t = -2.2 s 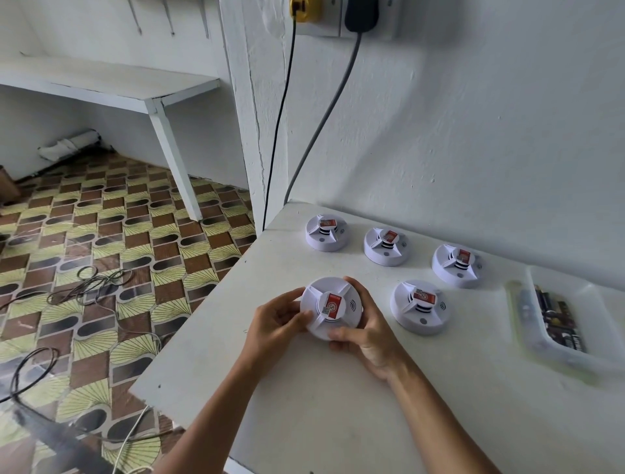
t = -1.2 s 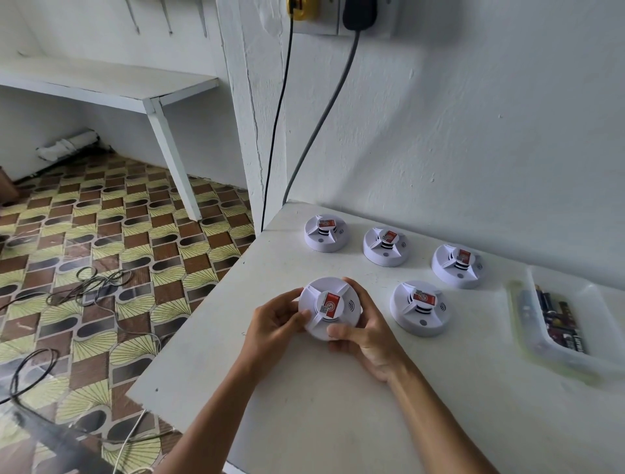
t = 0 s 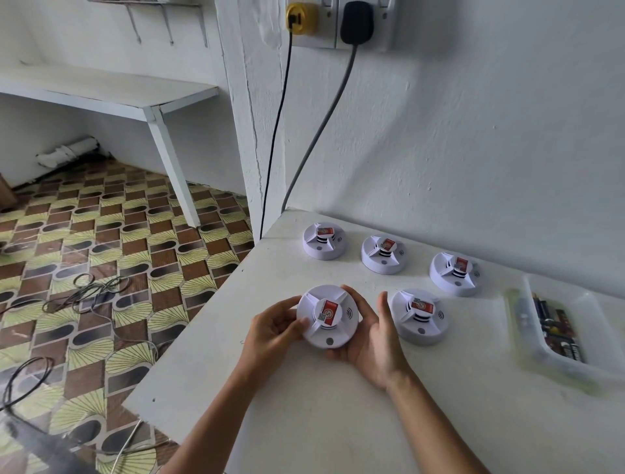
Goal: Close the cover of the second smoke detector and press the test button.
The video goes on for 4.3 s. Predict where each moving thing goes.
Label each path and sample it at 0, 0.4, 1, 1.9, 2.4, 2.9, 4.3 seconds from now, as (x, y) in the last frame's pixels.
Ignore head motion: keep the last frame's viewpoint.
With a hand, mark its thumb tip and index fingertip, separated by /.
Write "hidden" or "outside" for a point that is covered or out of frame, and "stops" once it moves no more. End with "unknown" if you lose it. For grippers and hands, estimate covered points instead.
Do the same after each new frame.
white round smoke detector: (327, 317) (327, 316) (327, 316) (327, 316) (328, 316) (327, 315) (346, 291)
left hand: (306, 319)/(307, 299) (307, 319)/(306, 298) (306, 319)/(305, 298) (306, 318)/(305, 298) (305, 318)/(305, 299) (305, 318)/(303, 299) (360, 315)/(346, 276)
right hand: (376, 291)/(335, 286) (376, 291)/(335, 286) (371, 291)/(336, 286) (368, 292)/(336, 286) (369, 291)/(338, 286) (368, 292)/(337, 286) (399, 329)/(411, 290)

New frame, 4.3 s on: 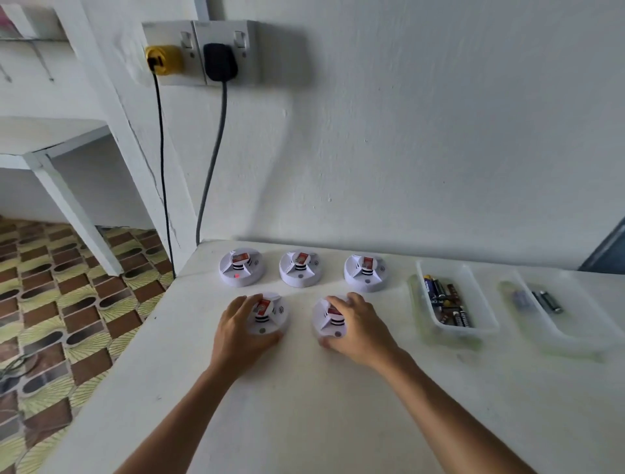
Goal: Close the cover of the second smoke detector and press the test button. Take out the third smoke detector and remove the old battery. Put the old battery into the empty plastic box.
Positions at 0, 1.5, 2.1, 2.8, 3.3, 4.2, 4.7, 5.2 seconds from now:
white round smoke detector: (241, 267) (228, 245) (216, 248) (187, 255) (396, 238) (585, 252) (580, 257) (541, 256)
white plastic cover plate: hidden (240, 244) (232, 245) (239, 276) (232, 273) stops
black AA battery: hidden hidden hidden (192, 264) (415, 252) (605, 264) (579, 268) (569, 304)
black AA battery: hidden hidden hidden (193, 259) (404, 244) hidden hidden hidden
left hand: (282, 334)/(264, 299) (211, 231)/(246, 237) (205, 229)/(231, 235) (169, 239)/(198, 241) (389, 222)/(410, 228) (596, 237)/(587, 241) (586, 246)/(593, 250) (559, 245)/(535, 242)
right hand: (320, 338)/(326, 297) (223, 248)/(240, 232) (208, 257)/(231, 236) (227, 256)/(244, 253) (416, 244)/(420, 245) (579, 267)/(579, 264) (572, 271)/(583, 266) (558, 276)/(546, 274)

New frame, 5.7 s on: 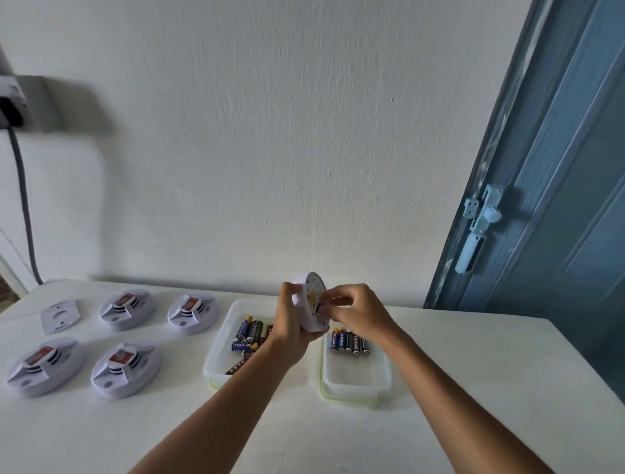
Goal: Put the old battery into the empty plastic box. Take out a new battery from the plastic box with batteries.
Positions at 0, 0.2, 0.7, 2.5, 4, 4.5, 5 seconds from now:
white round smoke detector: (311, 302) (313, 301) (315, 301) (280, 303) (195, 297) (198, 295) (201, 292)
black AA battery: (319, 306) (321, 305) (335, 313) hidden (341, 341) stops
left hand: (304, 290)/(329, 290) (305, 288)/(330, 293) (308, 287)/(332, 293) (269, 288)/(291, 292) (173, 284)/(205, 282) unknown
right hand: (322, 311)/(318, 303) (320, 312)/(316, 300) (324, 313)/(321, 322) (346, 340)/(347, 344) (224, 310)/(222, 303) unknown

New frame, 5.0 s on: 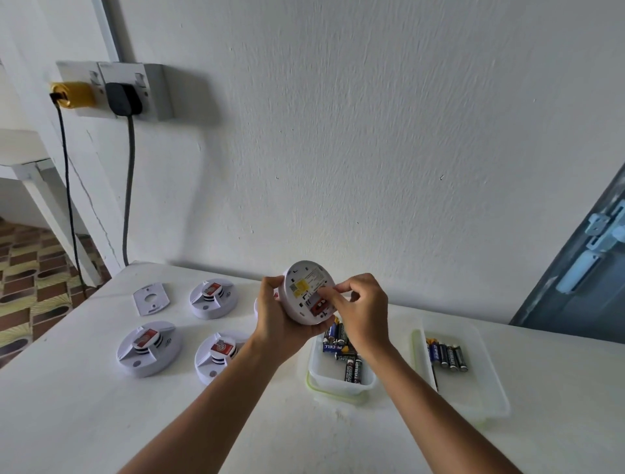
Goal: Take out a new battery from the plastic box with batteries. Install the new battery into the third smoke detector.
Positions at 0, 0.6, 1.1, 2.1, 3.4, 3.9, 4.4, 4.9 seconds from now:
white round smoke detector: (307, 292) (298, 299) (297, 307) (299, 301) (304, 293) (300, 293) (238, 302) (67, 309)
red AA battery: (319, 307) (310, 312) (309, 320) (311, 315) (314, 309) (308, 309) (251, 316) (84, 313)
red AA battery: (358, 341) (358, 341) (344, 328) (315, 299) (313, 296) (304, 299) (246, 308) (76, 308)
left hand: (289, 279)/(320, 278) (281, 286)/(308, 285) (283, 293)/(308, 291) (285, 286)/(313, 284) (278, 276)/(314, 273) (280, 273)/(319, 277) (216, 289)/(255, 286) (32, 296)/(87, 298)
right hand: (323, 289)/(334, 299) (364, 302)/(349, 292) (356, 332)/(350, 330) (317, 298)/(319, 282) (292, 306)/(304, 282) (313, 301)/(302, 290) (262, 297)/(261, 294) (150, 291)/(153, 284)

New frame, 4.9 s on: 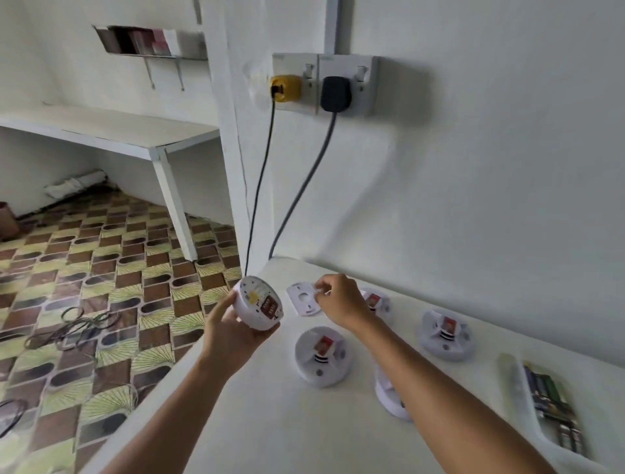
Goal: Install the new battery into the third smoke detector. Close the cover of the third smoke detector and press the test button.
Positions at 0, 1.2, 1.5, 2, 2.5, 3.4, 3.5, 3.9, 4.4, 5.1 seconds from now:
white round smoke detector: (258, 303) (246, 304) (247, 305) (251, 307) (252, 308) (224, 379) stops
white plastic cover plate: (304, 298) (249, 295) (250, 297) (251, 303) hidden hidden hidden hidden hidden hidden
left hand: (245, 290)/(262, 291) (232, 292)/(261, 288) (232, 290)/(261, 288) (234, 292)/(261, 289) (254, 299)/(259, 285) (201, 373)/(207, 354) stops
right hand: (320, 294)/(317, 286) (254, 311)/(253, 301) (245, 310)/(255, 297) (233, 297)/(262, 298) (263, 278)/(254, 295) (219, 411)/(235, 346) (215, 415)/(234, 347) (217, 413)/(234, 348) (219, 413)/(235, 348) (212, 403)/(234, 347)

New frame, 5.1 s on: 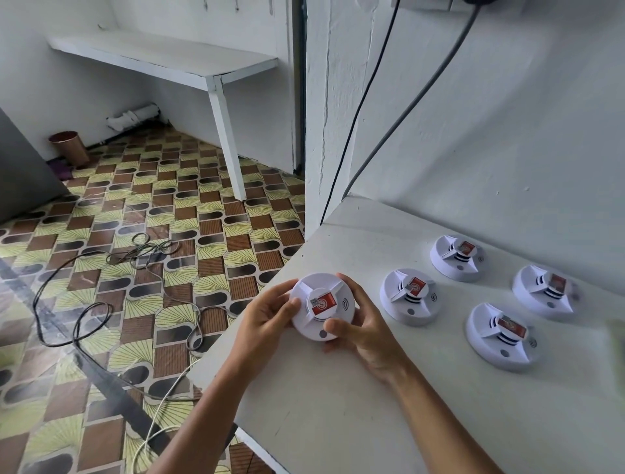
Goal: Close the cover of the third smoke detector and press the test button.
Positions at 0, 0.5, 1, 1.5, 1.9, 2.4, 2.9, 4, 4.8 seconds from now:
right hand: (321, 325)/(330, 278) (317, 333)/(330, 280) (320, 335)/(329, 280) (320, 324)/(329, 280) (321, 325)/(328, 282) (317, 335)/(328, 281) (321, 335)/(328, 282) (313, 337)/(328, 281) (312, 336)/(328, 282)

